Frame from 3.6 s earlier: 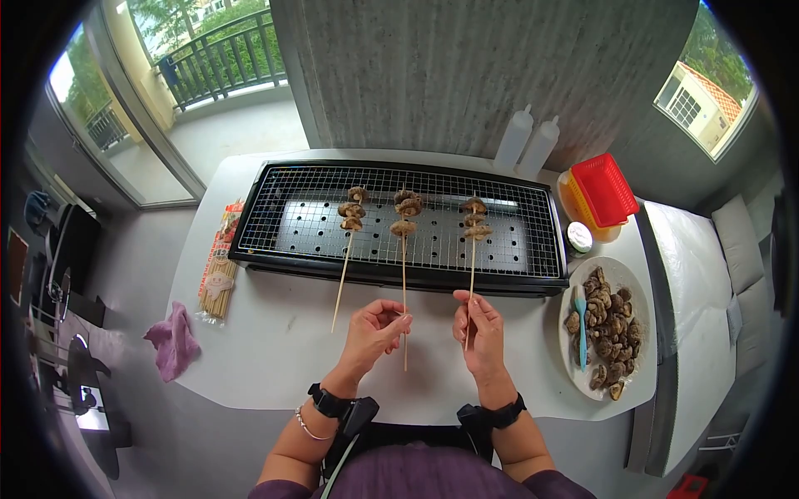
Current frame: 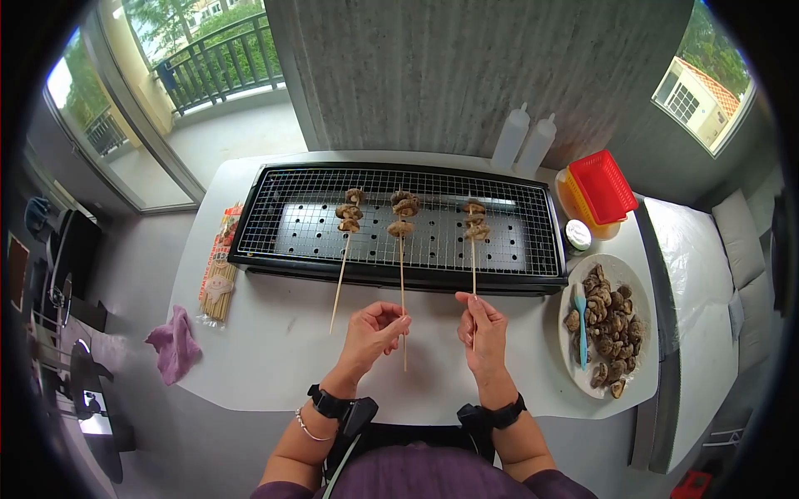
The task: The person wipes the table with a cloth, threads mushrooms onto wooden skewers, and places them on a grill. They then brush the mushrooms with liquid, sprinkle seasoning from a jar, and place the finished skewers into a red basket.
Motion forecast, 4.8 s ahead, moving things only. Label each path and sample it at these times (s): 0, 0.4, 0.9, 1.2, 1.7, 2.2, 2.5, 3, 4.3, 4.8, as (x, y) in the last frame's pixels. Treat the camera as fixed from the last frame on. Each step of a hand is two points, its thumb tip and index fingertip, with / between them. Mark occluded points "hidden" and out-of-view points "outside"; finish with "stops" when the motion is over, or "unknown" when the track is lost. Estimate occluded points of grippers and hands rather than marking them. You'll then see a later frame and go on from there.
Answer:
wooden mushroom skewer: (345, 257) (345, 257) (345, 257) (345, 257) (345, 257) (345, 257) (345, 257) (345, 257) (356, 260) (376, 260)
wooden mushroom skewer: (402, 274) (402, 275) (402, 274) (411, 275) (427, 277) stops
left hand: (407, 318)/(406, 314) (407, 319)/(406, 316) (403, 318)/(413, 311) (407, 321)/(415, 318) (423, 320)/(423, 320) (427, 317)/(431, 313) (426, 320)/(431, 313) (425, 320)/(430, 313) (349, 300)/(355, 305) (377, 299)/(374, 309)
right hand: (472, 297)/(457, 298) (483, 295)/(464, 294) (482, 295)/(471, 288) (482, 295)/(475, 288) (482, 295)/(477, 289) (482, 294)/(478, 291) (477, 297)/(470, 293) (476, 296)/(467, 291) (494, 293)/(477, 290) (493, 293)/(478, 290)

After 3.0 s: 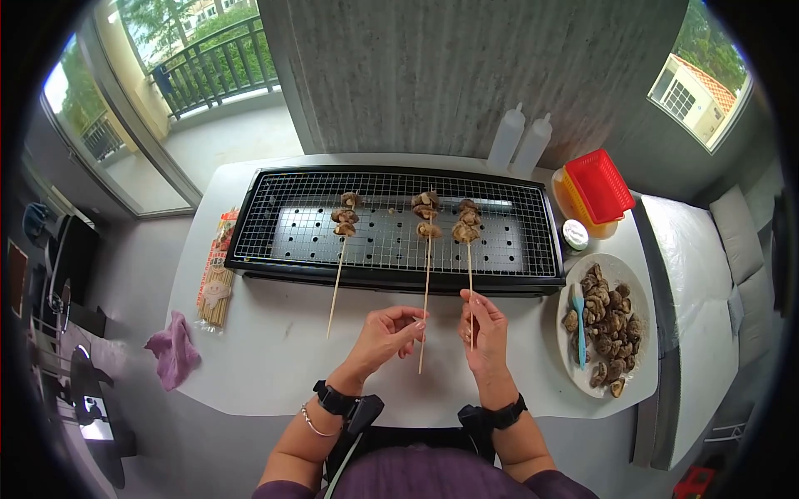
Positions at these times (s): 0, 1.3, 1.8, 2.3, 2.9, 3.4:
wooden mushroom skewer: (341, 261) (352, 264) (373, 263) (383, 265) (396, 263) (383, 265)
left hand: (422, 323)/(427, 316) (346, 304)/(352, 309) (374, 303)/(371, 312) (384, 307)/(378, 314) (383, 304)/(383, 302) (393, 295)/(399, 285)
right hand: (473, 298)/(464, 294) (491, 294)/(475, 292) stops

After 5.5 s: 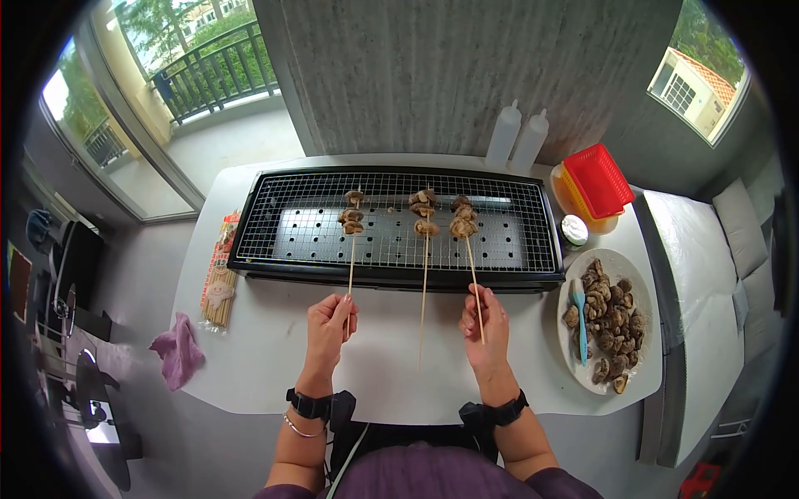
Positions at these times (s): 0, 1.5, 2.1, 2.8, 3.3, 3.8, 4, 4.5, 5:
wooden mushroom skewer: (352, 262) (337, 258) stops
wooden mushroom skewer: (424, 273) (424, 273) (424, 273) (426, 273) (401, 271) (382, 273) (384, 273) (392, 274) (394, 275)
wooden mushroom skewer: (473, 268) (473, 268) (473, 269) (473, 268) (474, 267) (473, 268) (474, 268) (466, 269) (438, 267)
left hand: (347, 294)/(355, 312) (331, 297)/(338, 306) (323, 298)/(338, 299) (422, 329)/(414, 328) (401, 321)/(402, 326) (385, 320)/(394, 325) (384, 321)/(393, 324) (392, 323)/(397, 317) (398, 327)/(405, 316)
right hand: (488, 291)/(472, 288) (488, 291)/(472, 288) (487, 291)/(471, 289) (489, 290)/(473, 288) (489, 291)/(473, 288) (489, 290)/(473, 288) (489, 290)/(473, 288) (468, 294)/(460, 290) (440, 293)/(433, 289)

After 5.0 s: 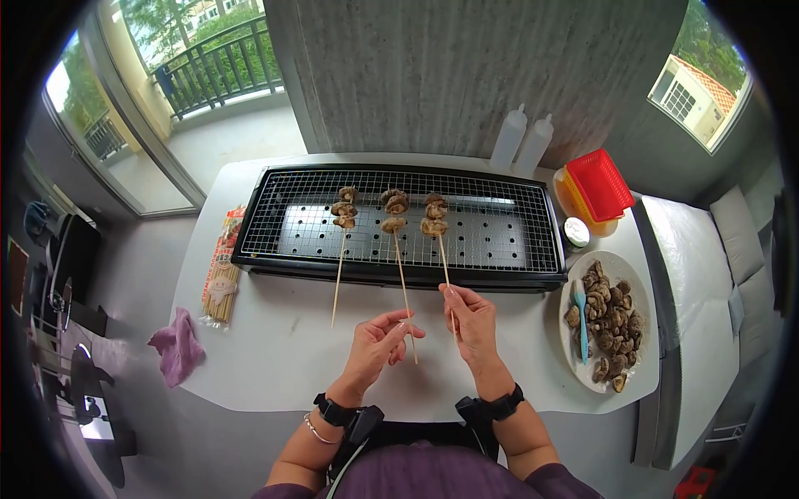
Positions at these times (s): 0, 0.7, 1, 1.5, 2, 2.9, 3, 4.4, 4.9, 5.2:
wooden mushroom skewer: (446, 264) (430, 264) (429, 264) (429, 265) (441, 264) (454, 263) (452, 264) (474, 264) (481, 265) (485, 268)
right hand: (447, 290)/(440, 287) (430, 300)/(430, 302) (430, 301)/(430, 304) (429, 305)/(428, 298) (438, 301)/(435, 294) (449, 296)/(450, 302) (447, 298)/(447, 304) (473, 292)/(461, 279) (482, 290)/(465, 285) (484, 291)/(466, 288)

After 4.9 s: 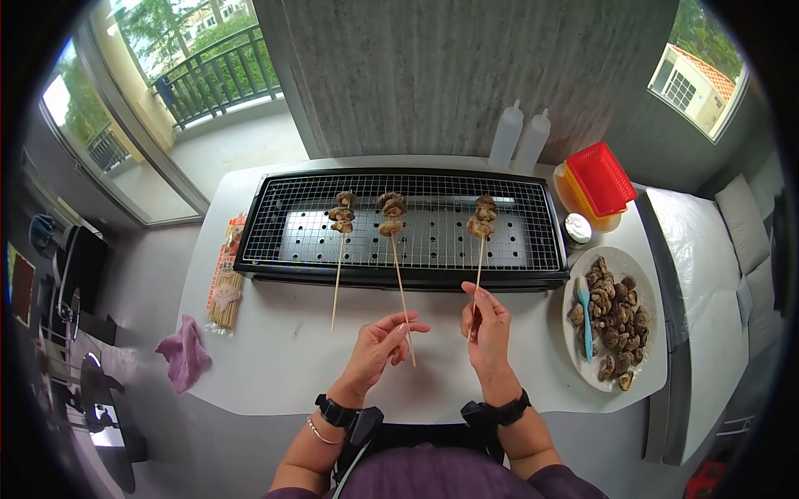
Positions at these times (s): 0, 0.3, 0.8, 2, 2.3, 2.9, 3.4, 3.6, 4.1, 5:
wooden mushroom skewer: (340, 258) (340, 258) (340, 258) (340, 258) (340, 258) (341, 260) (361, 262) (374, 264) (376, 265) (394, 265)
wooden mushroom skewer: (398, 274) (398, 275) (414, 273) (427, 276) stops
left hand: (405, 324)/(417, 315) (405, 327)/(417, 323) (414, 330)/(420, 331) (423, 327)/(428, 330) (424, 328)/(429, 331) (335, 301)/(358, 296) (359, 305)/(364, 305) (372, 308)/(374, 310) (373, 304)/(383, 308) (394, 307)/(393, 313)

